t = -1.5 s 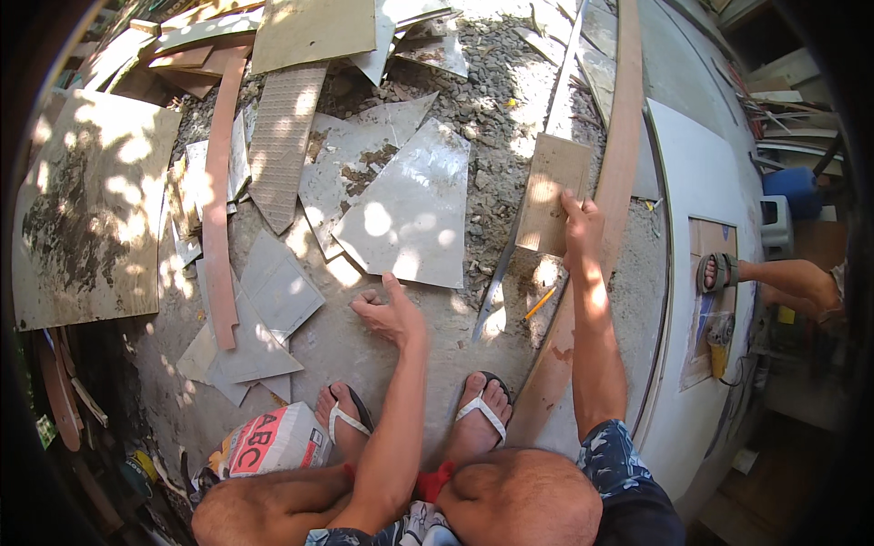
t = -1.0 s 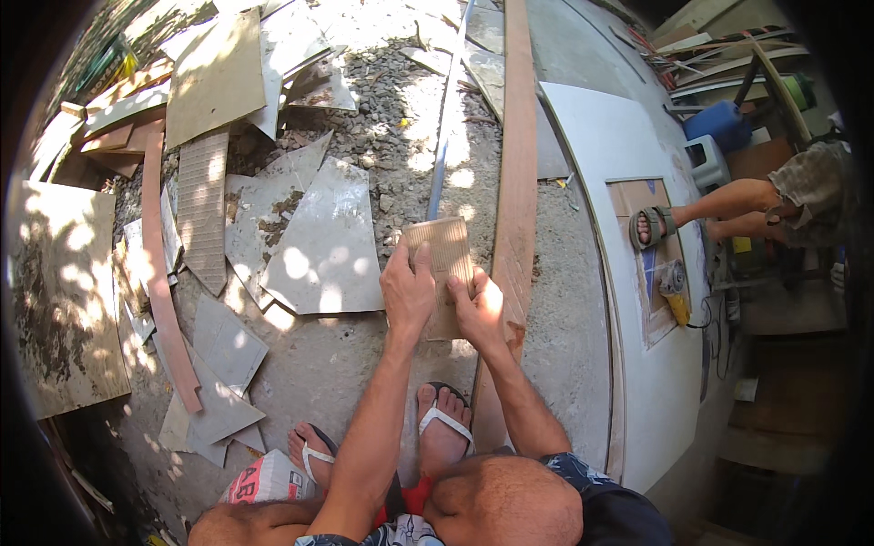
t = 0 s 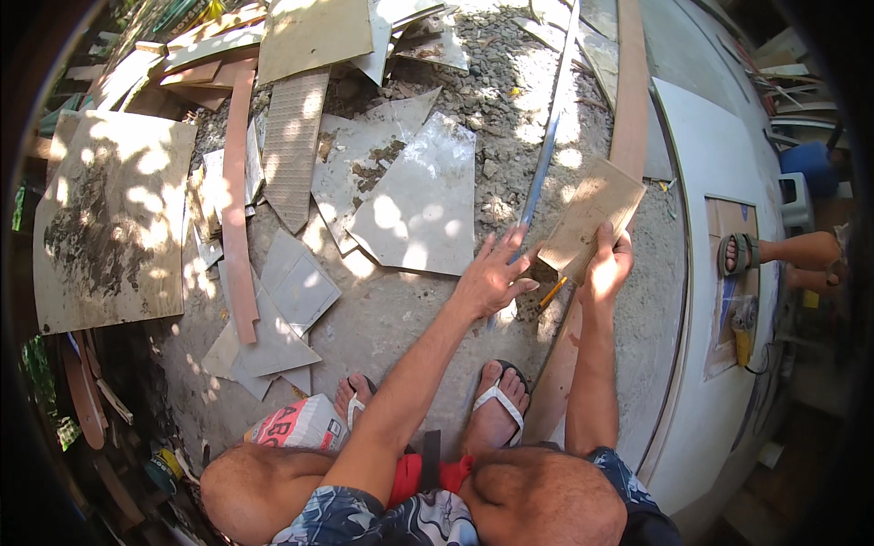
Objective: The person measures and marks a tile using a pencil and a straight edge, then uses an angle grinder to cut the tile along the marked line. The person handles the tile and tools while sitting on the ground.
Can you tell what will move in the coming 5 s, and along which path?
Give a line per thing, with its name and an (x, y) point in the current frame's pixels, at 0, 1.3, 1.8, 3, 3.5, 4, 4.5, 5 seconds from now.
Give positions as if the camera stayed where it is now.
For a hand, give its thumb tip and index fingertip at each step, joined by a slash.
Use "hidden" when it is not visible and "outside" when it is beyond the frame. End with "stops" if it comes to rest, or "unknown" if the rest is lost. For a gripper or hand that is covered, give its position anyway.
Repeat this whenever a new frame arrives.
small rectangular tan tile: (591, 220) (447, 219) (600, 297) (593, 259) (594, 258) (587, 302) (596, 300) (616, 268)
gray angular tile offcut: (423, 205) (462, 205) (616, 285) (630, 305) stops
left hand: (530, 278)/(528, 233) (404, 220)/(379, 214) (548, 294)/(545, 275) (547, 309)/(557, 269) (552, 318)/(561, 278) (536, 348)/(548, 322) (540, 351)/(562, 322) (541, 334)/(552, 302)
right hand: (609, 222)/(599, 218) (499, 216)/(501, 230) (638, 302)/(635, 308) (651, 335)/(652, 329) (595, 300)/(613, 288) (562, 355)/(598, 329) (556, 347)/(612, 315) (592, 312)/(637, 285)

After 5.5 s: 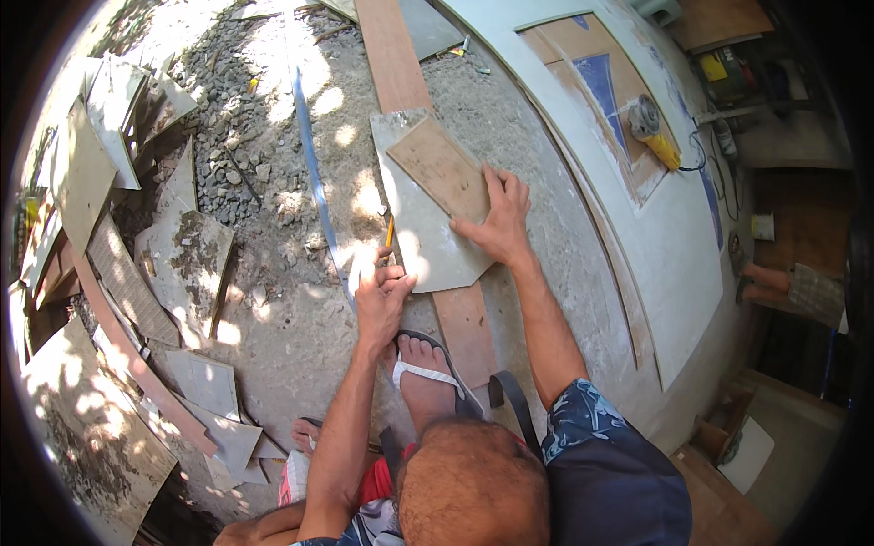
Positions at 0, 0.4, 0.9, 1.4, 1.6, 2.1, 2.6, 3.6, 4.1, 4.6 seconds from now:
small rectangular tan tile: (440, 171) (435, 226) (430, 221) stops
yellow pencil: (389, 232) (389, 232) (389, 232) (389, 232) (389, 232) (389, 232) (333, 211) (405, 147) (412, 147) (488, 135)
left hand: (409, 277)/(387, 245) (418, 291)/(392, 245) (425, 292)/(401, 241) (427, 291)/(407, 247) (428, 291)/(407, 244) (321, 250)/(306, 236) (278, 250)/(267, 244) (440, 221)/(400, 230) (441, 224)/(399, 232) (432, 224)/(395, 231)
right hand: (454, 225)/(487, 166) (433, 289)/(473, 232) (467, 278)/(470, 230) (469, 280)/(471, 231) (470, 277)/(473, 230) (407, 266)/(399, 255) (342, 219)/(344, 208) (396, 163)/(403, 163) (404, 160)/(407, 160) (478, 145)/(480, 142)

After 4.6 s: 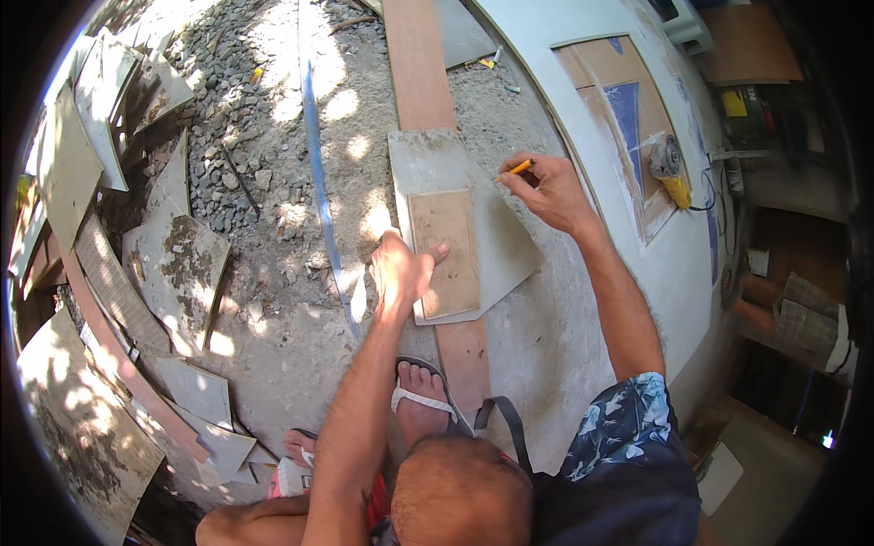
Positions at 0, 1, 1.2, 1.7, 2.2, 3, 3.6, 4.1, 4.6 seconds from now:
yellow pencil: (518, 169) (503, 199) (496, 196) (502, 344) (494, 299) (500, 204) (497, 343) (494, 329) (427, 360)
left hand: (444, 251)/(404, 252) (440, 247)/(398, 249) (441, 246)/(399, 247) (437, 247)/(400, 248) (423, 244)/(397, 240) (437, 247)/(400, 247) (440, 245)/(396, 246) stops
right hand: (506, 178)/(507, 174) (486, 190)/(486, 198) (481, 191)/(481, 195) (490, 337)/(493, 337) (480, 296)/(483, 296) (485, 197)/(484, 199) (490, 338)/(491, 335) (485, 320)/(487, 315) (418, 351)/(419, 344)

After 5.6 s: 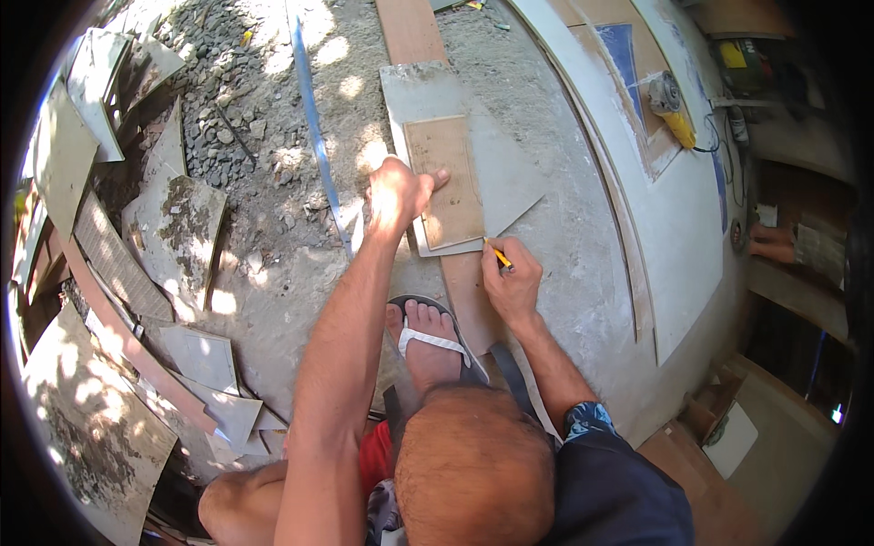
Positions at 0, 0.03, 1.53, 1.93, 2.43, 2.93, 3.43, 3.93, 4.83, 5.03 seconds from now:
yellow pencil: (500, 255) (496, 255) (468, 121) (414, 99) (424, 146) (419, 98) (433, 164) (438, 217) (437, 227) (418, 134)
left hand: (444, 177)/(405, 181) (446, 177)/(405, 181) (482, 205)/(465, 166) (488, 203)/(471, 163) (494, 211)/(480, 175) (490, 207)/(476, 165) (496, 213)/(483, 170) (511, 221)/(505, 186) (504, 223)/(498, 190) (485, 214)/(474, 172)
right hand: (487, 249)/(489, 245) (485, 249)/(487, 244) (450, 125)/(450, 126) (406, 110)/(410, 103) (417, 152)/(416, 148) (407, 113)/(413, 107) (427, 170)/(420, 164) (438, 230)/(430, 224) (443, 240)/(438, 236) (415, 149)/(409, 142)

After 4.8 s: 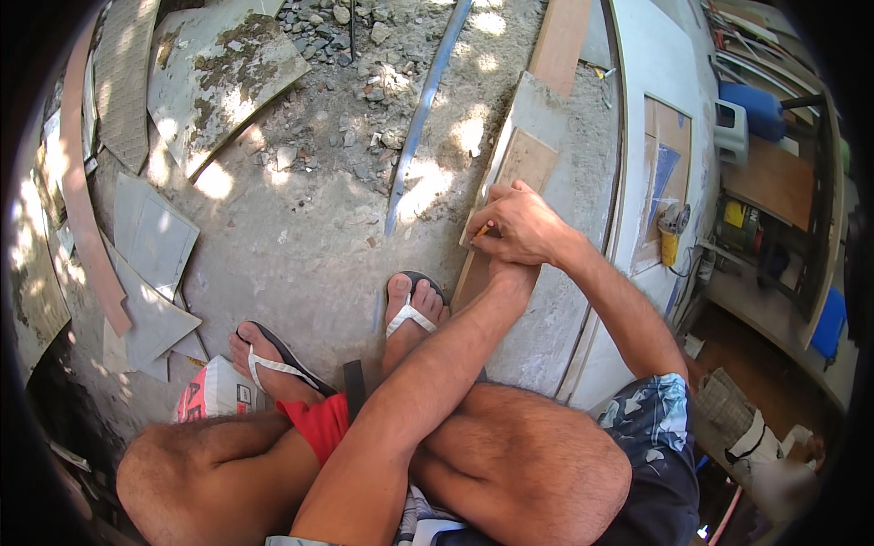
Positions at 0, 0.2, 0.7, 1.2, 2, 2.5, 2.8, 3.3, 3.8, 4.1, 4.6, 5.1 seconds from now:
small rectangular tan tile: (518, 182) (518, 182) (518, 182) (518, 182) (518, 182) (511, 190) (509, 182) (556, 293) (546, 280) (552, 267) (556, 288) (556, 288)
gray angular tile offcut: (527, 171) (527, 171) (527, 171) (527, 171) (527, 171) (527, 171) (527, 171) (538, 186) (410, 135) (159, 239) (146, 282) (146, 282)
yellow pencil: (481, 232) (517, 148) (541, 115) (527, 129) (475, 229) (526, 186) (521, 173) (581, 296) (582, 266) (550, 225) (267, 240) (236, 263)
short reddish wood strip: (76, 187) (76, 187) (76, 187) (76, 187) (76, 187) (76, 187) (76, 187) (76, 187) (76, 187) (76, 187) hidden (43, 182)
left hand: (516, 257)/(524, 227) (511, 241)/(521, 203) (517, 240)/(530, 200) (516, 239)/(527, 200) (517, 253)/(530, 220) (443, 168)/(450, 150) (443, 159)/(445, 153) (499, 158)/(487, 167) (362, 97)/(359, 98) (120, 237)/(128, 238) (109, 244)/(89, 243) (89, 236)/(87, 245)
right hand: (481, 246)/(475, 239) (508, 158)/(503, 149) (525, 118)/(529, 116) (512, 136)/(521, 139) (469, 242)/(476, 226) (482, 190)/(528, 200) (474, 179)/(527, 189) (548, 283)/(574, 304) (559, 252)/(578, 270) (522, 217)/(547, 228) (267, 271)/(278, 248) (243, 286)/(251, 269)

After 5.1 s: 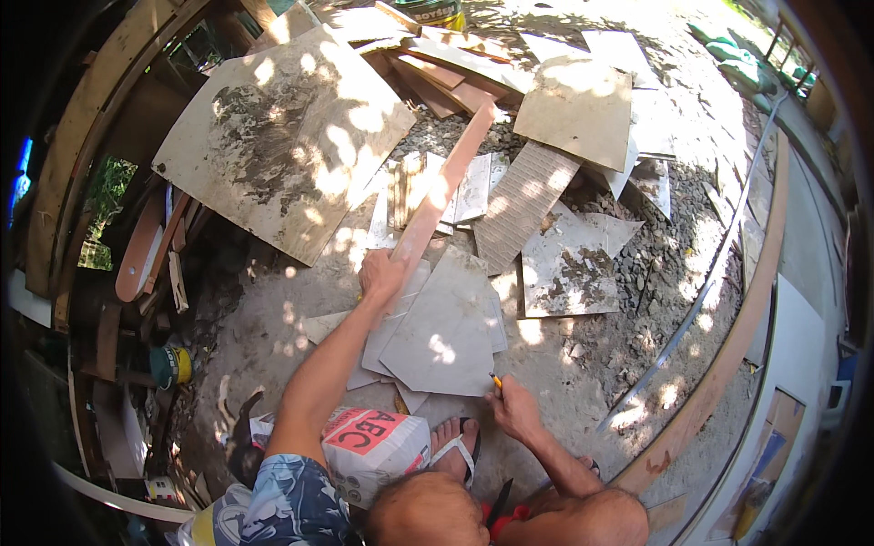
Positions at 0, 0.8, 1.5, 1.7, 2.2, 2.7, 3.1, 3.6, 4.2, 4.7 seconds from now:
small rectangular tan tile: (665, 513) (665, 513) (665, 513) (665, 513) (665, 513) (665, 513) (665, 513) (662, 519) (683, 521) (669, 442)
yellow pencil: (497, 382) (527, 395) (552, 406) (614, 432) (652, 527) (658, 526) (663, 525) (631, 529) (636, 501) (640, 472)
short reddish wood strip: (437, 198) (458, 75) (491, 135) stops
large beige square tile: (576, 109) (576, 109) (586, 112) (582, 118) (561, 117) (697, 415) (690, 451) (698, 446) stops
left hand: (410, 261)/(395, 260) (469, 99)/(461, 66) (595, 142)/(594, 162) (585, 141)/(585, 153) (531, 145)/(538, 144) (626, 402)/(635, 385) (619, 443)/(625, 424) (656, 409)/(652, 386) (623, 404)/(620, 400) (635, 419)/(626, 420)
right hand: (489, 399)/(502, 394) (510, 409)/(525, 409) (548, 408)/(548, 413) (607, 431)/(606, 438) (642, 524)/(664, 519) (702, 471)/(684, 470) (663, 509)/(666, 510) (620, 519)/(651, 534) (653, 533)/(654, 530) (620, 462)/(659, 463)

